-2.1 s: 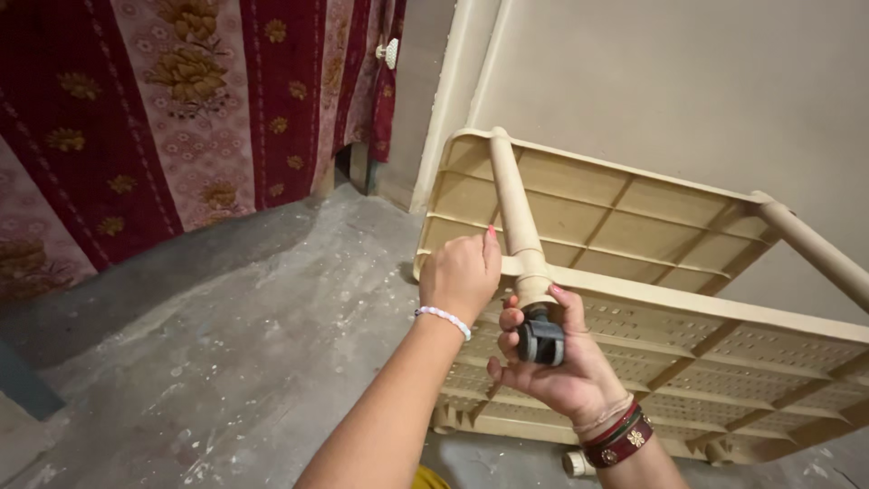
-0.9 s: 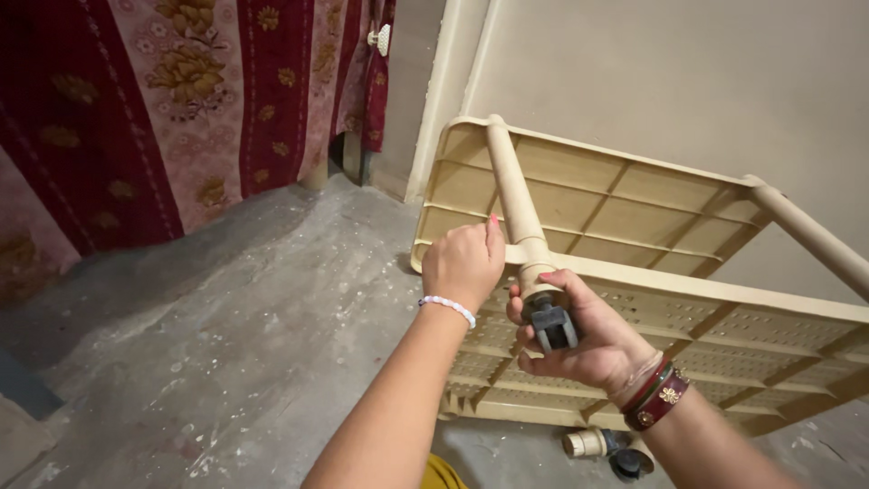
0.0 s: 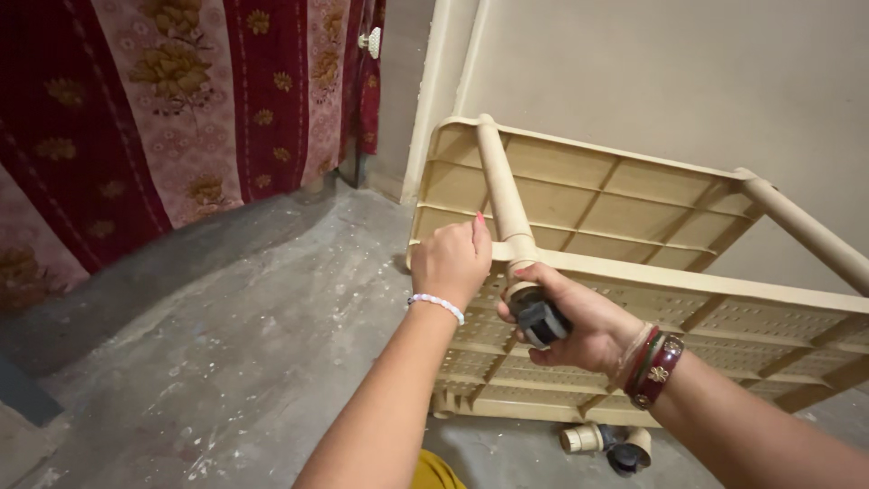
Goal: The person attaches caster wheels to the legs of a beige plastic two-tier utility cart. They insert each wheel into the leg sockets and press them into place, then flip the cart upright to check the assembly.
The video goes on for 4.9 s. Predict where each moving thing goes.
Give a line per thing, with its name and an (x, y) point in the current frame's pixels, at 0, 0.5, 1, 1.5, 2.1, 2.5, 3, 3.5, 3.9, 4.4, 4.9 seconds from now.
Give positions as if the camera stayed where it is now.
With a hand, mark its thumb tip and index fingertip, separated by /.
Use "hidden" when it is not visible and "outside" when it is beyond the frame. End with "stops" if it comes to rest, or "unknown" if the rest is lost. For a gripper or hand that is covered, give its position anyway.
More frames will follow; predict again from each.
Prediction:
beige plastic two-tier cart: (627, 278) (633, 280) (632, 280) (633, 282) (634, 282) (634, 283) (629, 282) (625, 280) (625, 279) (637, 282) (646, 286)
right hand: (518, 271)/(514, 291) (517, 264)/(514, 290) (508, 271)/(505, 285) (521, 256)/(504, 282) (512, 257)/(504, 281) (513, 261)/(505, 274) (506, 266)/(502, 284) (504, 270)/(500, 285) (520, 248)/(502, 275) (552, 271)/(504, 289) (540, 272)/(514, 298)

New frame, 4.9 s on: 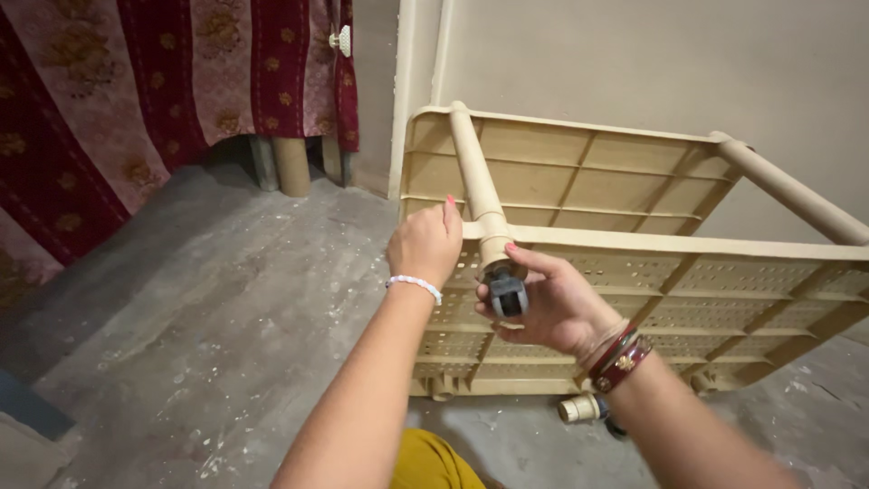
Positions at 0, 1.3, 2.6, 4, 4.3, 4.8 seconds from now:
beige plastic two-tier cart: (614, 253) (603, 253) (600, 249) (593, 257) (597, 254) (603, 249)
black caster wheel with beige stem: (504, 281) (507, 282) (493, 279) (468, 279) (469, 283) (484, 259)
left hand: (451, 201)/(451, 227) (453, 202)/(452, 229) (471, 257)/(502, 277) (397, 309)/(375, 294) (381, 310)/(374, 300) (387, 295)/(382, 292)
right hand: (510, 247)/(487, 275) (507, 245)/(489, 260) (536, 224)/(543, 233) (614, 298)/(626, 267) (619, 315)/(655, 272) (602, 326)/(623, 294)

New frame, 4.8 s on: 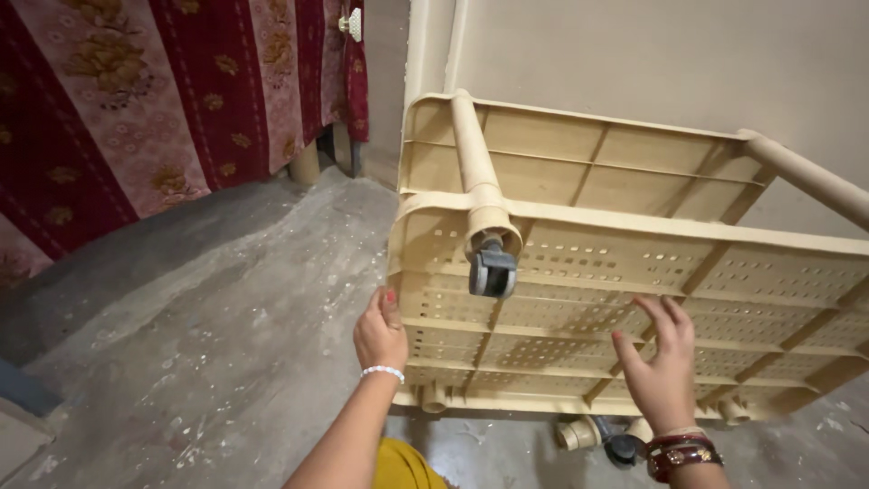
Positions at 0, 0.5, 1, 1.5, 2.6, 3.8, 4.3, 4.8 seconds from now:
beige plastic two-tier cart: (618, 251) (620, 264) (594, 263) (574, 243) (584, 222) (592, 317) (600, 315) (600, 315)
black caster wheel with beige stem: (492, 258) (475, 168) (446, 105) (403, 46) (454, 31) (455, 107) (499, 142) hidden
left hand: (390, 291)/(386, 289) (364, 250)/(369, 260) (336, 231)/(343, 247) (313, 182)/(308, 185) (483, 303)/(515, 274) (454, 333)/(512, 303) (540, 399)/(592, 358) outside
right hand: (615, 333)/(638, 300) (651, 398)/(664, 397) (655, 408)/(642, 400) (628, 378)/(614, 370) (623, 337)/(614, 330) (715, 355)/(685, 348) (739, 454)/(723, 444) (671, 488)/(668, 483)

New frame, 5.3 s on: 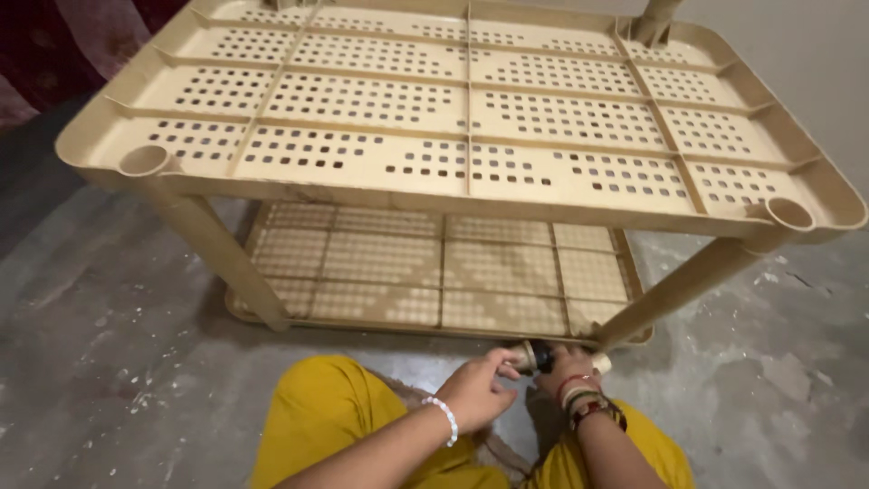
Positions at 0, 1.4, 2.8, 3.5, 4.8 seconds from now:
beige plastic two-tier cart: (455, 170) (479, 184) (485, 174) stops
black caster wheel with beige stem: (531, 357) (696, 345) outside outside outside
left hand: (513, 393)/(515, 358) (526, 203)/(528, 210) (794, 267)/(763, 227) (786, 272)/(769, 215) (783, 276)/(757, 230)
right hand: (538, 381)/(553, 343) (637, 348)/(641, 323) (835, 219)/(857, 173) (823, 210)/outside (825, 211)/outside

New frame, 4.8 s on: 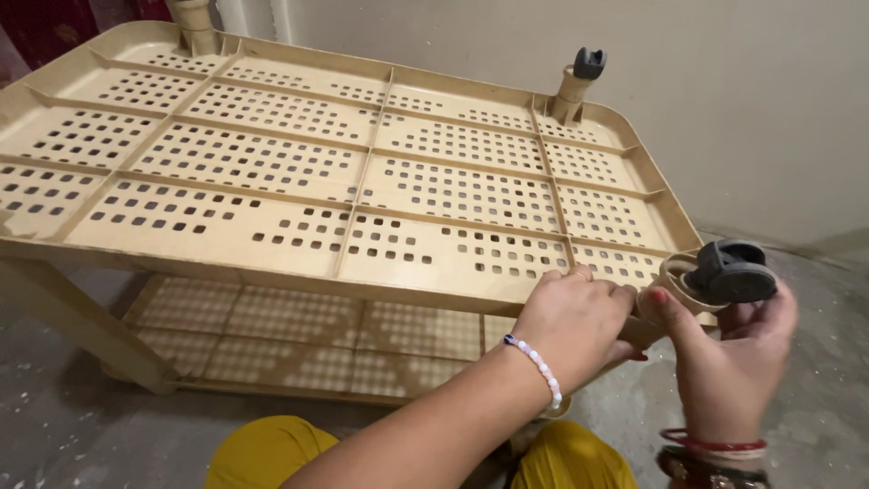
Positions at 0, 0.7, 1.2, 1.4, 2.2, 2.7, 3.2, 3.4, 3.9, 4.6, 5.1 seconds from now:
beige plastic two-tier cart: (346, 244) (346, 245) (344, 243) (352, 251) (310, 281) (311, 258) (313, 237) (316, 210) (288, 192) (304, 222) (316, 258)
black caster wheel with beige stem: (190, 12) (186, 11) (177, 6) (183, 9) (109, 26) (142, 34) (179, 28) hidden hidden hidden hidden
black caster wheel with beige stem: (710, 280) (712, 279) (702, 279) (701, 287) (693, 251) (658, 197) (614, 122) (593, 47) outside (571, 108) (552, 213)
left hand: (632, 357)/(611, 309) (617, 348)/(615, 306) (610, 345)/(618, 299) (516, 351)/(511, 335) (395, 249)/(400, 257) (418, 478)/(427, 414) (344, 406)/(363, 403) (312, 377)/(323, 380) (206, 332)/(229, 314) (149, 266)/(166, 253) (127, 268)/(176, 225)
right hand: (662, 295)/(731, 272) (654, 290)/(731, 266) (630, 340)/(669, 283) (629, 346)/(671, 313) (610, 312)/(653, 311) (584, 268)/(626, 256) (549, 191)/(609, 188) (558, 127)/(590, 127) (564, 124)/(582, 58) (592, 183)/(605, 147) (574, 253)/(588, 216)

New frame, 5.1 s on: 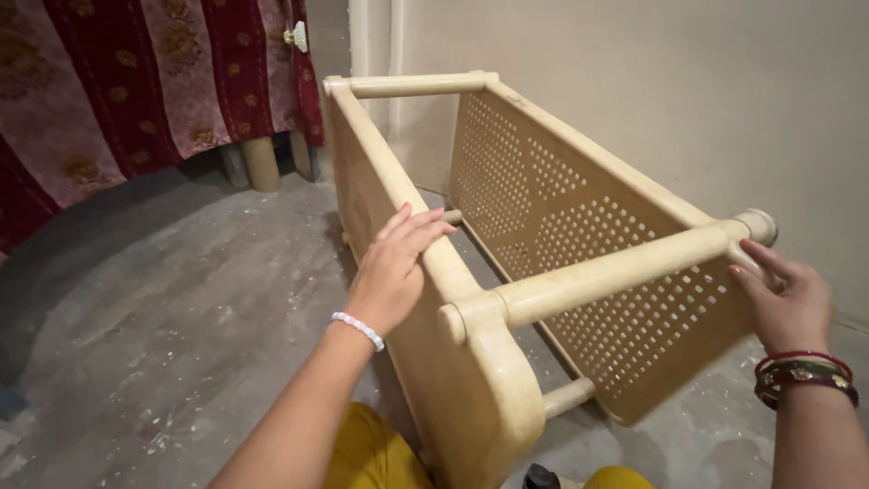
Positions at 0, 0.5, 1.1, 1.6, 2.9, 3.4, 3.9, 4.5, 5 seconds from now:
beige plastic two-tier cart: (516, 265) (516, 261) (531, 250) (464, 222) (349, 214) (352, 213) (431, 222) (479, 213) (492, 193)
black caster wheel with beige stem: hidden hidden hidden hidden (516, 313) (536, 308) (571, 386) hidden hidden
black caster wheel with beige stem: (756, 227) (766, 231) (824, 119) (829, 97) (641, 182) (612, 168) (471, 159) (455, 163) (449, 221)
left hand: (408, 257)/(448, 226) outside/(449, 357) (485, 266)/(400, 160) (302, 96)/(279, 51) (446, 353)/(426, 219) (392, 332)/(378, 204) (265, 243)/(269, 148) (324, 207)/(324, 158) (346, 254)/(352, 210)
right hand: (734, 274)/(745, 243) (721, 315)/(766, 311) (768, 217)/(814, 193) (717, 162)/(734, 157) unknown

